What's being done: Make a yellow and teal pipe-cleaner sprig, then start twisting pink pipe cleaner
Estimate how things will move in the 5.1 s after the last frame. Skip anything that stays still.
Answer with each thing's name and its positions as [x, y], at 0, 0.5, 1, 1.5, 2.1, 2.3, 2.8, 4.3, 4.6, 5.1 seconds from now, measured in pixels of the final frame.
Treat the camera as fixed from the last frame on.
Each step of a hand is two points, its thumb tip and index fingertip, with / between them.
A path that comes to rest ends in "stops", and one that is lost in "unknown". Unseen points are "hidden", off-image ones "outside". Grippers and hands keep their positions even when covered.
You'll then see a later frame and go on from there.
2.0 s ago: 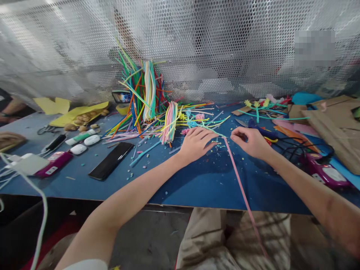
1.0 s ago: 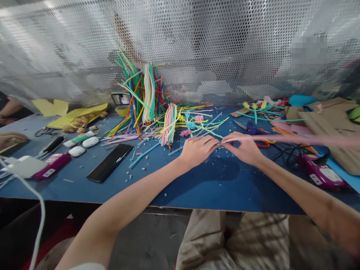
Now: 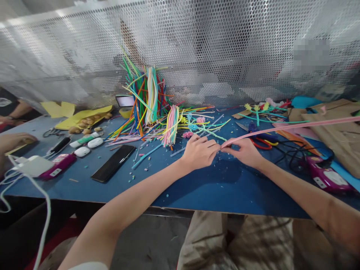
long pink pipe cleaner: [276, 129] [269, 172] [234, 123] [235, 126] [276, 133] [273, 173] [269, 191] [227, 197] [208, 197] [246, 196]

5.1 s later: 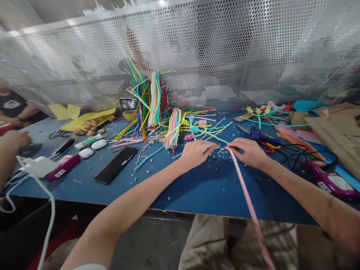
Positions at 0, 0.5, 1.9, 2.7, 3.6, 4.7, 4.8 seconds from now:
long pink pipe cleaner: [248, 200] [233, 201] [197, 199] [227, 199] [230, 202] [248, 120] [249, 118]
left hand: [215, 149]/[217, 148] [216, 152]/[217, 153] [216, 154]/[217, 155] [218, 153]/[218, 151] [217, 152]/[219, 153] [216, 152]/[222, 152] [216, 152]/[221, 151]
right hand: [230, 150]/[226, 149] [227, 152]/[223, 151] [225, 155]/[220, 155] [225, 154]/[222, 152] [226, 158]/[220, 156] [224, 154]/[223, 153] [223, 154]/[223, 153]

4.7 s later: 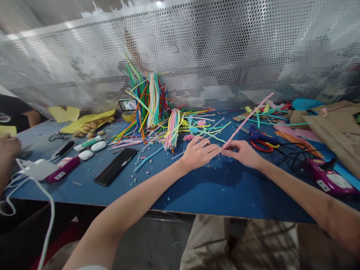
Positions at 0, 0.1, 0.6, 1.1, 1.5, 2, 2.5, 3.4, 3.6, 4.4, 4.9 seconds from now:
long pink pipe cleaner: [246, 119] [248, 117] [276, 195] [279, 140] [241, 124] [273, 116] [269, 198] [267, 115] [276, 134] [276, 165] [240, 130]

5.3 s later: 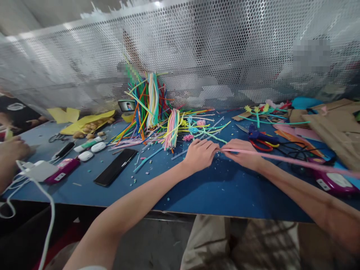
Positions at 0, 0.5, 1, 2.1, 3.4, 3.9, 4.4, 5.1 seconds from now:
long pink pipe cleaner: [278, 158] [275, 114] [244, 128] [279, 135] [277, 123] [257, 114] [257, 115] [255, 111]

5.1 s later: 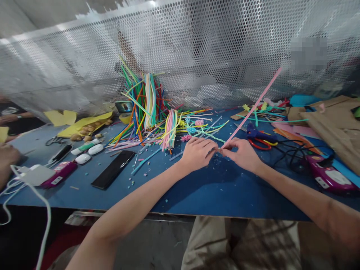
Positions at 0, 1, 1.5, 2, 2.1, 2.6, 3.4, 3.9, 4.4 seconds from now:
long pink pipe cleaner: [253, 110] [241, 130] [238, 133] [250, 127] [248, 127] [232, 122] [224, 132] [224, 131] [228, 130]
right hand: [221, 151]/[222, 154] [224, 144]/[222, 146] [221, 148]/[220, 150] [224, 144]/[224, 146] [225, 144]/[224, 146] [221, 149]/[221, 151] [223, 143]/[221, 147] [222, 145]/[218, 147] [226, 143]/[225, 138]

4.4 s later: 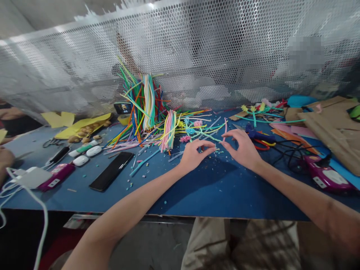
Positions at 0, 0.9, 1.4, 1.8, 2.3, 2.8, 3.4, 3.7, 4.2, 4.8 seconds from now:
left hand: [215, 150]/[215, 147] [217, 151]/[218, 147] [218, 154]/[221, 150] [218, 154]/[221, 151] [217, 154]/[220, 151] [217, 151]/[219, 148] [217, 150]/[216, 145] [215, 149]/[214, 143] [216, 150]/[215, 144] [219, 163]/[217, 151]
right hand: [225, 144]/[223, 139] [223, 147]/[220, 141] [223, 149]/[222, 146] [224, 149]/[222, 147] [223, 149]/[223, 142] [226, 147]/[227, 148] [221, 152]/[220, 148] [223, 148]/[225, 145] [223, 149]/[226, 147] [224, 161]/[224, 154]

